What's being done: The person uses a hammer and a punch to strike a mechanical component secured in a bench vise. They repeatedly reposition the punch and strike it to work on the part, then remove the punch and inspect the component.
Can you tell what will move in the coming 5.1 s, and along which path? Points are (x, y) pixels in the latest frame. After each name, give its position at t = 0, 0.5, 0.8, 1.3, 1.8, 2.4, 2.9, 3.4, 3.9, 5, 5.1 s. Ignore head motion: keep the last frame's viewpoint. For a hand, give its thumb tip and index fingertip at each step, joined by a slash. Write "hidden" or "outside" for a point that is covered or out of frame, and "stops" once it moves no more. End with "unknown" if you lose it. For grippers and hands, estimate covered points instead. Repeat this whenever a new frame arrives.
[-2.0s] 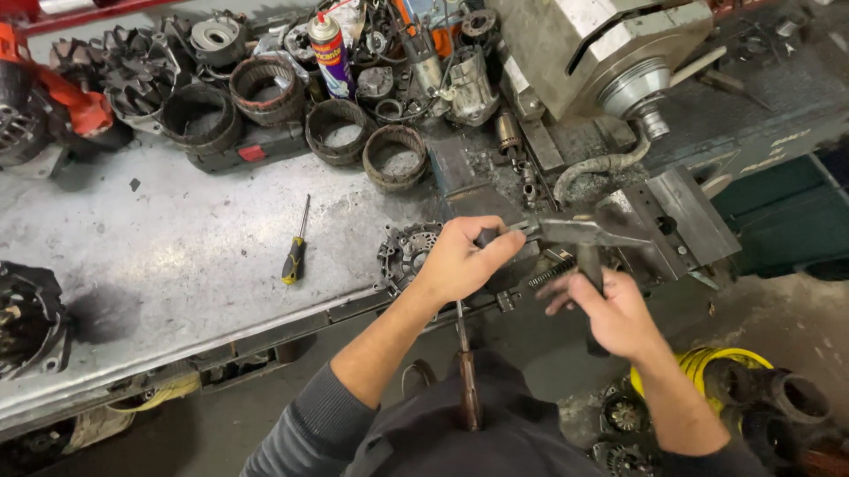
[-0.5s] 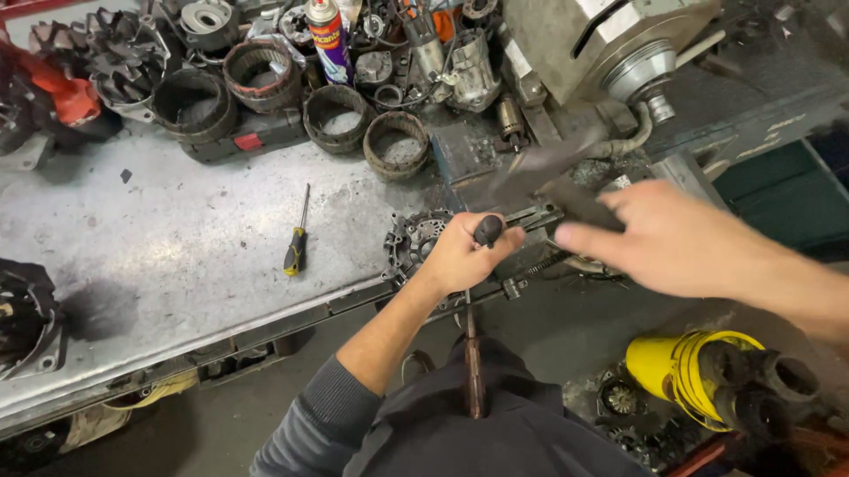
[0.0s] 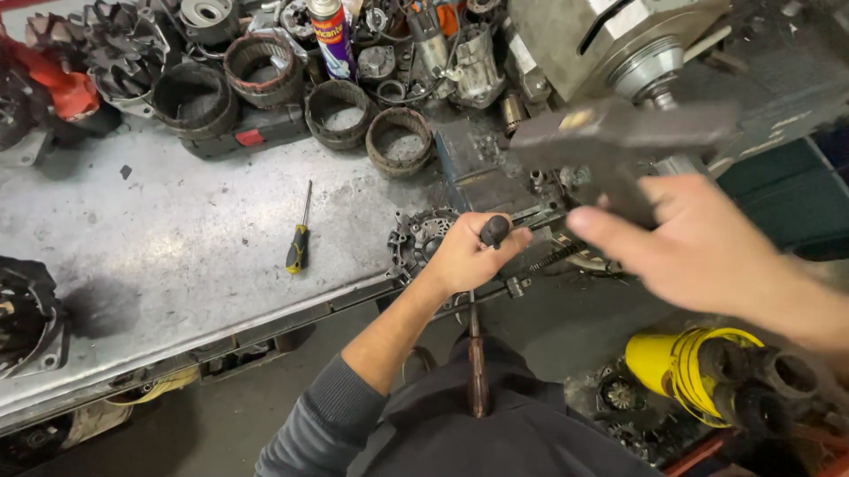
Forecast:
cross-peen hammer with black handle: (621, 183) (553, 229) (609, 214) (621, 243) (630, 272) (627, 270) (625, 274) (621, 276) (608, 275) (588, 277) (583, 278)
left hand: (524, 239)/(503, 257) (521, 242)/(520, 243) (509, 220)/(502, 247) (525, 213)/(501, 253) (506, 239)/(518, 236) (530, 211)/(522, 242) (492, 185)/(495, 212) (489, 204)/(476, 236) (519, 222)/(503, 252) (449, 193)/(459, 232) (451, 189)/(457, 234)
right hand: (587, 224)/(617, 263) (558, 266)/(586, 291) (590, 255)/(621, 288) (605, 276)/(627, 304) (613, 298)/(638, 319) (609, 297)/(630, 317) (607, 302)/(628, 324) (606, 301)/(616, 322) (597, 301)/(610, 321) (574, 297)/(587, 318) (571, 298)/(584, 320)

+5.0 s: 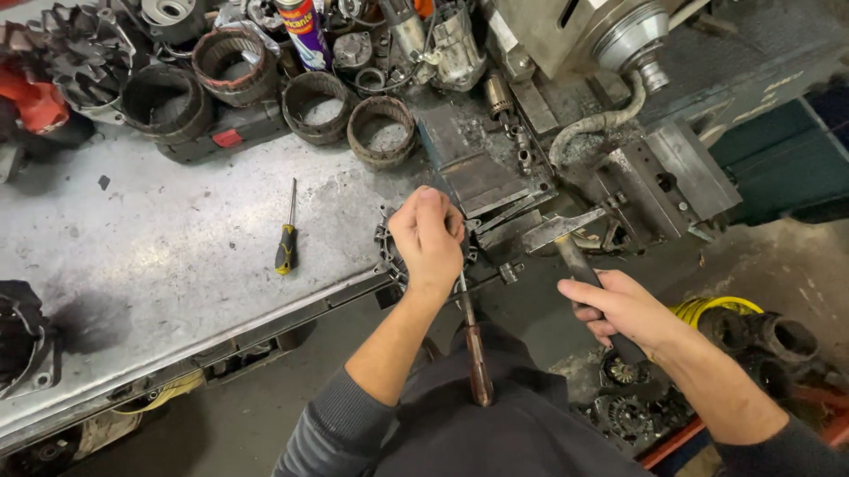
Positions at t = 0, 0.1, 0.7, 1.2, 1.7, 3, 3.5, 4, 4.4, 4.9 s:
cross-peen hammer with black handle: (578, 262) (573, 263) (564, 268) (530, 260) (521, 237) (510, 208) (559, 174) (553, 185) (564, 191) (578, 169)
long brown-handled screwdriver: (474, 334) (474, 334) (471, 331) (489, 342) (503, 326) (497, 290) (501, 287) (478, 297) stops
left hand: (428, 187)/(441, 228) (429, 183)/(438, 229) (492, 334)/(450, 358) (503, 360)/(488, 370) (530, 324)/(505, 355) (506, 292)/(510, 315) (512, 285)/(522, 301) (496, 303)/(492, 316) (493, 309)/(478, 324) (497, 312)/(474, 329)
right hand: (565, 283)/(579, 303) (561, 284)/(577, 305) (539, 292)/(561, 309) (487, 300)/(518, 299) (471, 281)/(503, 278) (489, 255)/(511, 255) (549, 231)/(576, 219) (547, 243)/(573, 230) (542, 248)/(570, 244) (559, 223)/(573, 218)

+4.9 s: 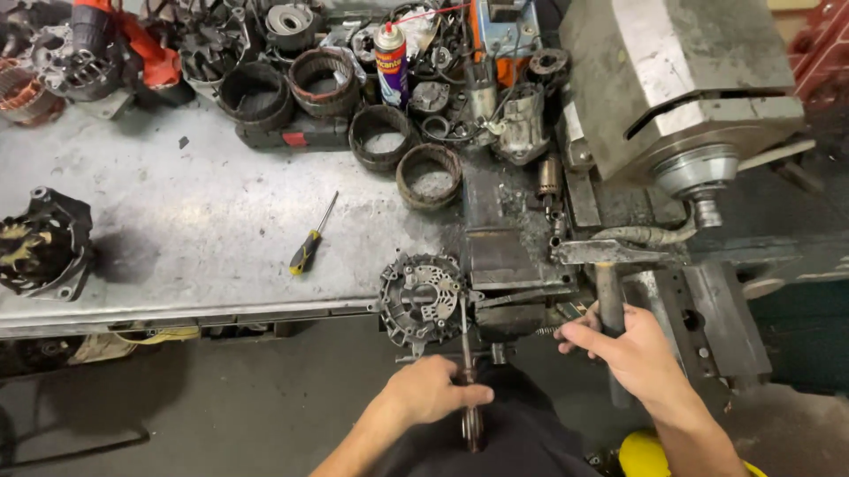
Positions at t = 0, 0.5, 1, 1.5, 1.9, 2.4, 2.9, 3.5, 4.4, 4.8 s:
cross-peen hammer with black handle: (609, 289) (589, 264) (606, 271) (605, 279) (608, 287) (612, 292) (643, 284) (620, 283) (622, 254) (586, 274)
dark steel punch: hidden (422, 267) hidden hidden hidden (513, 284) (515, 274) (515, 276) (512, 268) (512, 268)
left hand: (483, 397)/(457, 403) (416, 223)/(427, 258) (472, 218)/(471, 259) (537, 256)/(498, 293) (544, 260)/(501, 295) (553, 305)/(503, 309) (542, 305)/(513, 299) (549, 301)/(516, 308) (528, 295)/(512, 296) (528, 292)/(522, 286)
right hand: (573, 333)/(589, 334) (541, 294)/(561, 307) (562, 301)/(575, 313) (560, 309)/(574, 325) (563, 317)/(577, 334) (569, 322)/(582, 338) (626, 312)/(631, 333) (605, 317)/(611, 340) (590, 287)/(614, 315) (569, 310)/(597, 339)

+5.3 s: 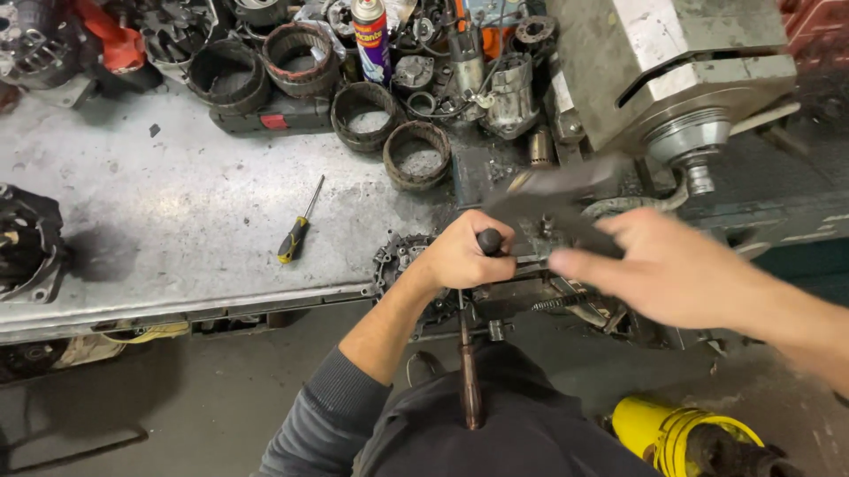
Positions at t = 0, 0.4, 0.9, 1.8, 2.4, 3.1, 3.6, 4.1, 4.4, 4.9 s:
cross-peen hammer with black handle: (581, 228) (612, 211) (606, 215) (561, 237) (630, 218) (658, 262) (638, 278) (630, 289) (630, 290) (617, 289)
dark steel punch: (488, 242) (484, 240) (487, 241) (483, 242) (473, 257) (470, 218) (387, 216) (244, 185) (238, 194) (438, 242)
left hand: (508, 267)/(491, 270) (502, 265)/(483, 264) (506, 265)/(488, 267) (503, 265)/(496, 264) (503, 235)/(500, 260) (496, 195)/(495, 217) (384, 192)/(399, 163) (273, 160)/(269, 157) (259, 173)/(251, 159) (453, 212)/(465, 180)
right hand: (564, 265)/(599, 298) (583, 249)/(618, 288) (570, 252)/(586, 277) (560, 275)/(603, 298) (607, 265)/(655, 300) (637, 293)/(644, 312) (620, 307)/(641, 330) (612, 316)/(629, 340) (611, 315)/(617, 334) (600, 318)/(604, 336)

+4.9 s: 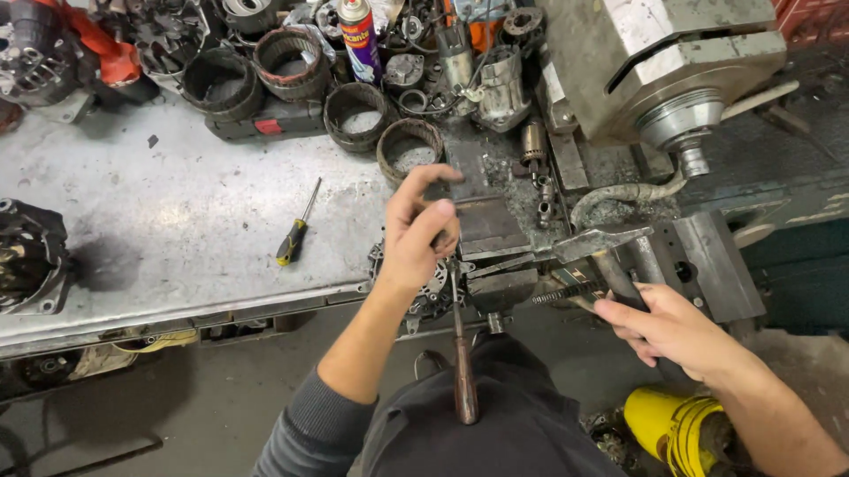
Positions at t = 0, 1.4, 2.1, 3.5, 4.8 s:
cross-peen hammer with black handle: (620, 278) (621, 292) (611, 303) (583, 318) (536, 288)
dark steel punch: (435, 238) hidden (480, 207) (425, 259) (474, 384)
long brown-handled screwdriver: (462, 344) (462, 344) (462, 344) (462, 344) (484, 364)
left hand: (448, 207)/(458, 176) (495, 256)/(468, 273) (516, 201)/(498, 234) (454, 268)/(439, 243) (491, 390)/(484, 389)
right hand: (603, 308)/(609, 325) (605, 319)/(623, 336) (599, 330)/(621, 348) (561, 340)/(580, 359) (490, 322)/(522, 324)

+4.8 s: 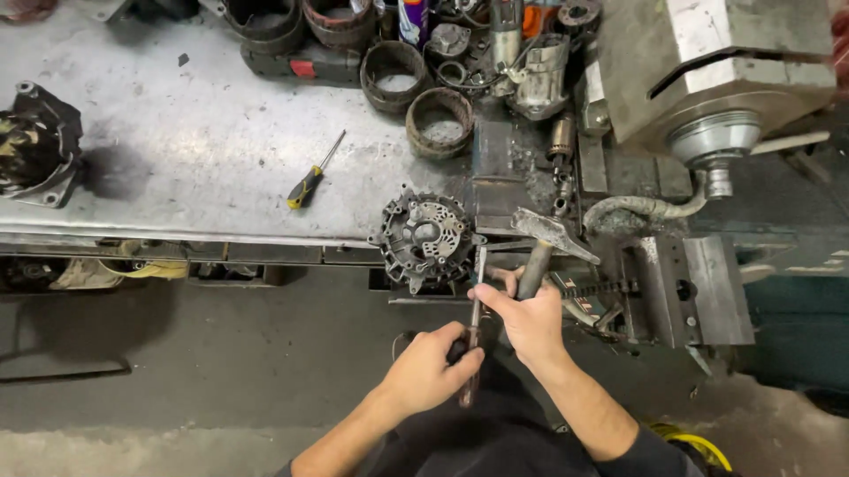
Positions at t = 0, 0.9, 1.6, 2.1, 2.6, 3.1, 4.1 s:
cross-peen hammer with black handle: (536, 268) (531, 256) (536, 217) (504, 205) (492, 214) (481, 224) (608, 212)
dark steel punch: (458, 350) (468, 340) (502, 314) (544, 287) (550, 285) (550, 276) (554, 259)
long brown-handled screwdriver: (475, 325) (484, 317) (513, 294) (567, 271) (578, 272) (574, 267) (572, 246)
left hand: (474, 357)/(466, 356) (493, 338)/(476, 348) (537, 316)/(514, 322) (577, 272)/(560, 288) (582, 264)/(571, 280) (575, 254)/(575, 274) (575, 245)/(566, 265)
right hand: (485, 294)/(516, 300) (474, 273)/(504, 281) (488, 255)/(518, 251) (508, 251)/(517, 240) (503, 248)/(512, 240) (502, 242)/(504, 224) (594, 252)/(603, 250)

